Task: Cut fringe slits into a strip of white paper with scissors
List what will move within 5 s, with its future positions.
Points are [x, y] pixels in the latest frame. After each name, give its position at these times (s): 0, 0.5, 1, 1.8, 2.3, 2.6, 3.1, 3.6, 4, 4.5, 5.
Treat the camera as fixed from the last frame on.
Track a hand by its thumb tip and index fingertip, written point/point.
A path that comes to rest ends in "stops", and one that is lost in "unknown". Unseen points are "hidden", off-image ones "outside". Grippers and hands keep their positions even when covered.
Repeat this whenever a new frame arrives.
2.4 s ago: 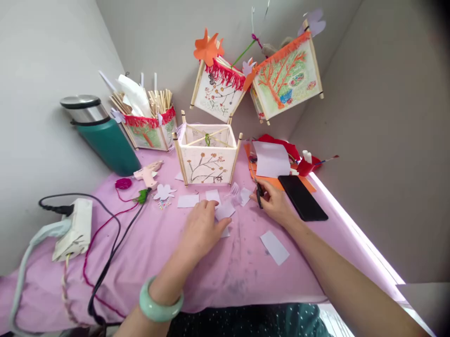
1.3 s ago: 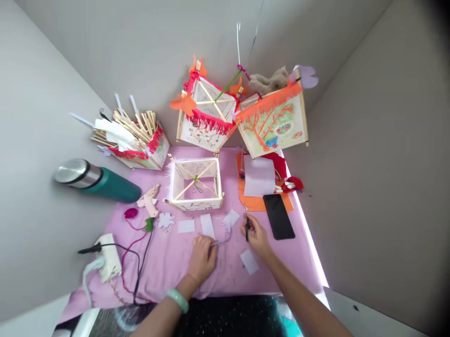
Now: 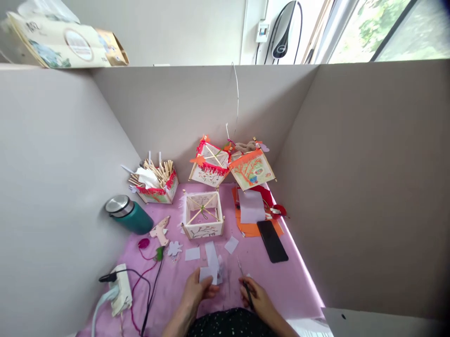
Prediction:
black-handled scissors: [245, 285] [240, 281] [236, 279] [230, 284] [228, 277] stops
fringed white paper strip: [209, 275] [213, 285] [210, 282] [206, 246] [210, 245] [211, 245] [209, 248] [209, 248] [210, 248] [210, 247] [206, 242]
left hand: [216, 275]/[211, 273] [220, 288]/[215, 286] [215, 282]/[210, 282] [214, 250]/[209, 247] [217, 248]/[212, 245] [218, 248]/[213, 244] [218, 250]/[213, 245] [217, 250]/[213, 247] [218, 250]/[213, 248] [218, 251]/[213, 250] [214, 247]/[209, 245]
right hand: [240, 287]/[237, 283] [234, 287]/[232, 277] [233, 285]/[230, 274] [226, 302]/[222, 285] [223, 292]/[219, 278] [223, 288]/[218, 274] [221, 289]/[218, 274] [221, 287]/[219, 275] [221, 288]/[219, 272] [222, 285]/[220, 272] [221, 293]/[220, 276]

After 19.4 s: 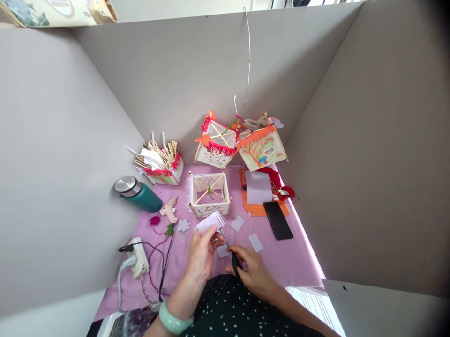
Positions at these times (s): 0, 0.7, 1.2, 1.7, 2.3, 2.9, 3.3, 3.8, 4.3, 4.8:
left hand: [218, 225]/[216, 224] [221, 228]/[219, 227] [221, 228]/[219, 227] [222, 229]/[221, 229] [223, 231]/[221, 231] [223, 230]/[222, 231] [221, 227]/[219, 226] [218, 226]/[217, 225] [221, 228]/[220, 228] [222, 227]/[220, 228]

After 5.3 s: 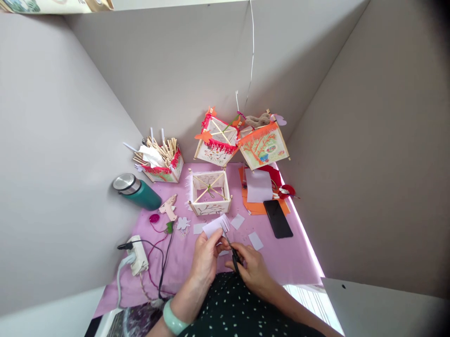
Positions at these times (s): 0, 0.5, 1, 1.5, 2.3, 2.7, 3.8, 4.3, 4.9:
fringed white paper strip: [216, 226] [214, 223] [211, 220] [211, 221] [213, 223] [214, 224] [215, 225] [209, 219] [208, 219]

